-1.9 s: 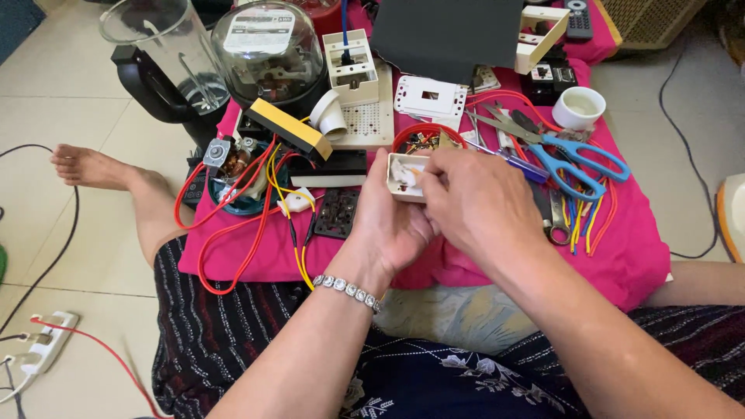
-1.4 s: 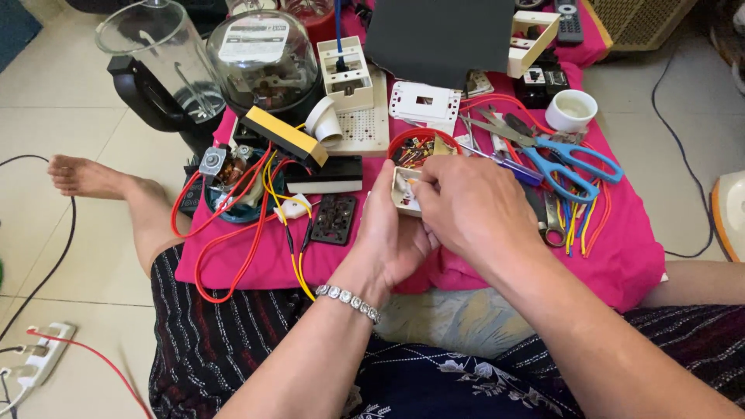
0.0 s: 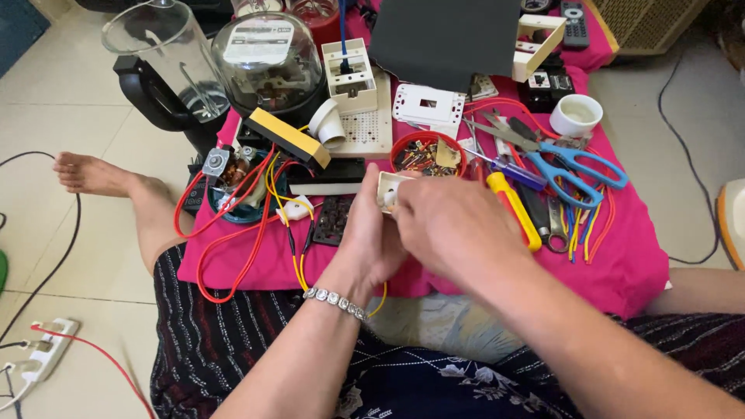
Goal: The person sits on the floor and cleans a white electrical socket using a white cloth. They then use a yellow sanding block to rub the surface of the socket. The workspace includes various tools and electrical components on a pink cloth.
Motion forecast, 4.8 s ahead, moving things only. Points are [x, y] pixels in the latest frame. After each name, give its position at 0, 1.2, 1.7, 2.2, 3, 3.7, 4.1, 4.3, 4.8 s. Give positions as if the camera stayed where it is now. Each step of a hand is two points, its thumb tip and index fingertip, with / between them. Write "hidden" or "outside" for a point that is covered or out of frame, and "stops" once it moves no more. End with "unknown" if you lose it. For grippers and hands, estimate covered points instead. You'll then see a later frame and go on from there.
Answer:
white electrical socket: [400, 192] [406, 199] [407, 195] [406, 195] [408, 200] [410, 203] [379, 208] [359, 198] [377, 200]
small white cloth wad: [391, 194] [400, 195] [402, 195] [400, 195] [401, 194] [403, 169] [401, 202] [401, 215] [435, 198]
orange tester screwdriver: hidden [423, 202] hidden hidden [415, 191] [425, 180] [452, 153] [421, 187] [462, 182]
left hand: [366, 163]/[414, 171] [367, 166]/[417, 173] [375, 167]/[418, 174] [373, 170]/[416, 175] [379, 166]/[429, 179] [381, 172]/[425, 182] [335, 169]/[389, 185] [315, 166]/[364, 176] [352, 179]/[371, 167]
right hand: [406, 204]/[411, 224] [444, 202]/[443, 217] [423, 203]/[426, 227] [422, 198]/[427, 223] [427, 198]/[427, 210] [434, 188]/[430, 200] [450, 164]/[457, 167] [417, 201]/[417, 201] [442, 200]/[445, 192]

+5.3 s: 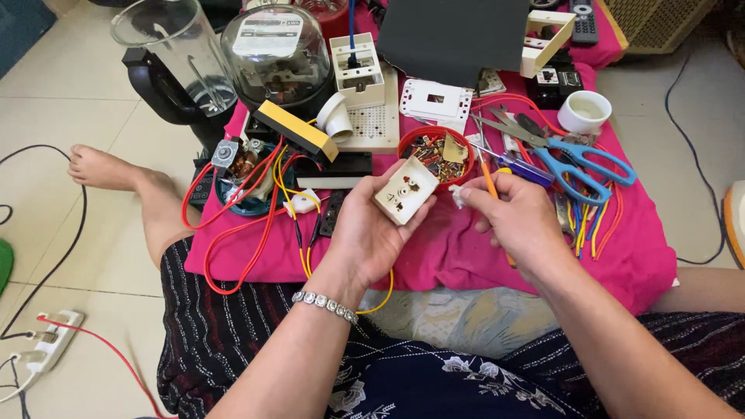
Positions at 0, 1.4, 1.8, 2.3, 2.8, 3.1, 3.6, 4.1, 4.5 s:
white electrical socket: [406, 191] [414, 191] [430, 183] hidden hidden hidden [472, 124] stops
orange tester screwdriver: [491, 186] [483, 177] [522, 116] stops
blue-handled scissors: [555, 149] [555, 149] [555, 149] [530, 125] [523, 100] [525, 110] [542, 145] [510, 89] [508, 75]
large black sandpaper sheet: [452, 34] [452, 34] [452, 34] [452, 34] [403, 15] [424, 4] [484, 36] [493, 43] [496, 39]
left hand: [384, 175]/[406, 161] [416, 175]/[409, 184] [429, 187]/[425, 166] [444, 93]/[456, 93] [409, 68]/[421, 66] [410, 55]/[417, 60] [429, 96]/[431, 100] [449, 106]/[441, 111] [453, 106]/[445, 112]
right hand: [468, 199]/[467, 192] [476, 188]/[475, 188] [496, 141]/[494, 138] [544, 151]/[546, 139] [548, 171]/[545, 147] [545, 171]/[555, 159] [558, 196]/[554, 225] [503, 137]/[499, 184] [501, 120]/[487, 174]

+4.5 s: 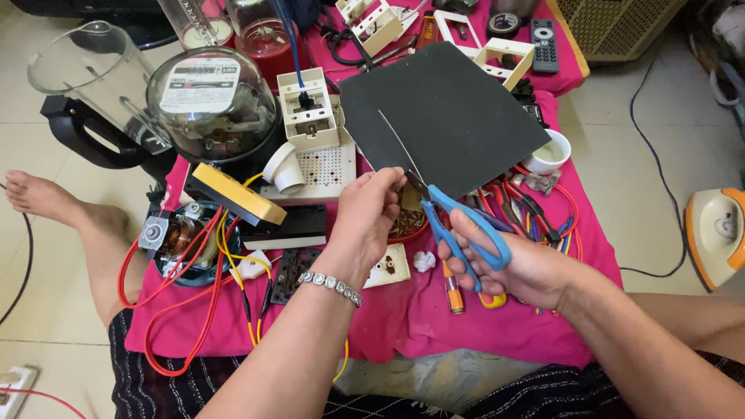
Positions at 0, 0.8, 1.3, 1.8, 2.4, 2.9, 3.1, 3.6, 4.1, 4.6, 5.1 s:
blue-handled scissors: [439, 204] [437, 204] [439, 205] [456, 201] [466, 253] [452, 239] [449, 231] [441, 218] [452, 183] [478, 157] [478, 156]
large black sandpaper sheet: [440, 118] [442, 123] [446, 128] [437, 120] [398, 71] [416, 126] [423, 130] [414, 124] [392, 87] [376, 82] [390, 98]
left hand: [404, 172]/[396, 176] [409, 186]/[402, 189] [381, 161]/[379, 170] [361, 125]/[356, 141] [359, 70]/[365, 72] [398, 173]/[391, 180] [404, 180]/[396, 186] [395, 170]/[384, 179] [372, 117]/[362, 122] [385, 92]/[359, 114] [396, 144]/[393, 123]
right hand: [453, 200]/[442, 252] [448, 206]/[456, 250] [446, 213]/[460, 257] [468, 216]/[476, 258] [476, 301]/[451, 318] [450, 274]/[436, 309] [450, 257]/[434, 299] [437, 247]/[438, 287] [450, 216]/[457, 238] [481, 193]/[498, 209] [481, 190]/[499, 200]

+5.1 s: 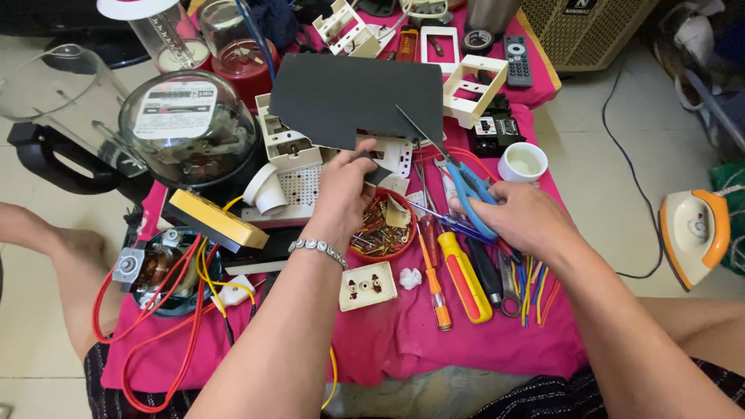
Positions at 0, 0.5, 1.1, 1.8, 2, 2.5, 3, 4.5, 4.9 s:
white electrical socket: [367, 286] [367, 286] [363, 295] [359, 304] [398, 325] [365, 318] [350, 313] [365, 326] [365, 326]
blue-handled scissors: [458, 175] [457, 164] [483, 198] stops
small black and yellow sandpaper piece: [376, 173] [383, 206] [412, 277] [443, 282] [431, 289] [416, 303] [427, 289] [388, 328] [387, 327]
left hand: [376, 164]/[372, 143] [374, 195]/[370, 176] [398, 274]/[386, 261] [359, 344]/[332, 300] [393, 371]/[371, 317] [365, 358]/[341, 311] [356, 350]/[330, 304] [370, 363]/[352, 313] [369, 362]/[352, 314]
right hand: [462, 209]/[481, 217] [452, 206]/[484, 188] [410, 289]/[411, 271] [449, 293]/[445, 272] [434, 301]/[427, 280] [417, 311]/[405, 291] [432, 296]/[423, 277] [395, 347]/[391, 341] [393, 347]/[389, 340]

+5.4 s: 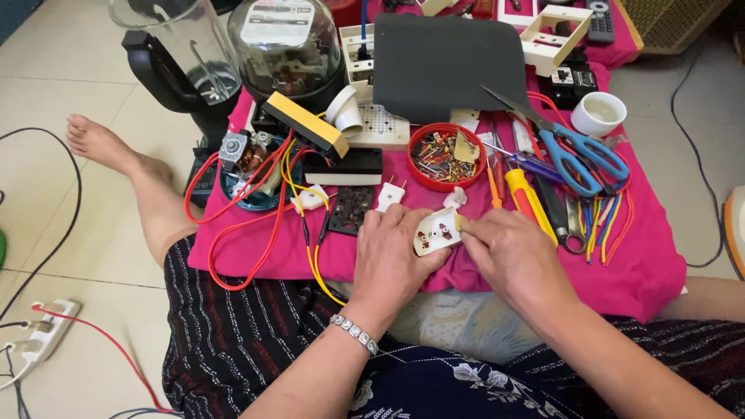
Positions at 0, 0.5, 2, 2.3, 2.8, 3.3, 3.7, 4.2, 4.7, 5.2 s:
small black and yellow sandpaper piece: [462, 222] [453, 211] [458, 197] [467, 201] [491, 206] [463, 210] [472, 205] [468, 216] [470, 229] [471, 220]
left hand: [445, 254]/[431, 215] [448, 254]/[432, 216] [446, 252]/[419, 206] [445, 253]/[419, 211] [455, 232]/[425, 191] [455, 272]/[428, 202] [455, 275]/[428, 204] [466, 269]/[429, 204] [462, 266]/[430, 202] [459, 265]/[429, 202]
right hand: [466, 237]/[460, 235] [460, 225]/[455, 224] [460, 201]/[459, 199] [453, 209]/[458, 202] [487, 210]/[493, 203] [473, 220]/[464, 218] [467, 210]/[475, 195] [465, 218]/[464, 186] [466, 215]/[472, 214] [462, 207]/[468, 209]

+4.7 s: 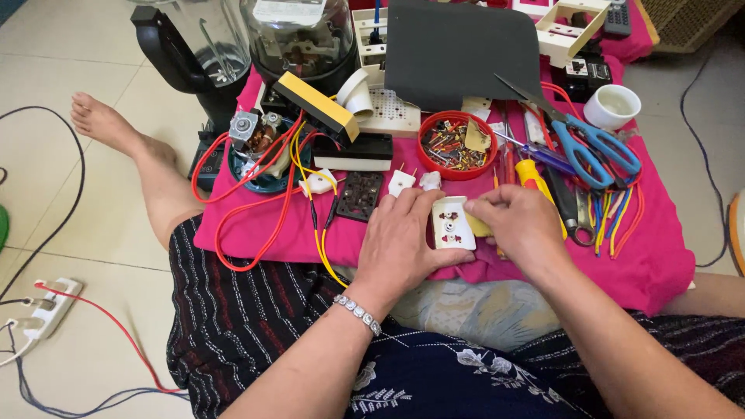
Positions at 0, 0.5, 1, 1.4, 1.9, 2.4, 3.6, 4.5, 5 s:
small black and yellow sandpaper piece: [478, 222] [479, 214] [475, 220] [477, 215] [478, 219] [476, 216] [467, 209] [464, 213] [470, 221]
right hand: [475, 209]/[481, 208] [471, 200]/[477, 202] [468, 208]/[472, 208] [467, 204]/[473, 203] [470, 207]/[474, 207] [466, 207]/[470, 206] [463, 195]/[470, 196] [462, 199]/[467, 192] [467, 214]/[472, 209]

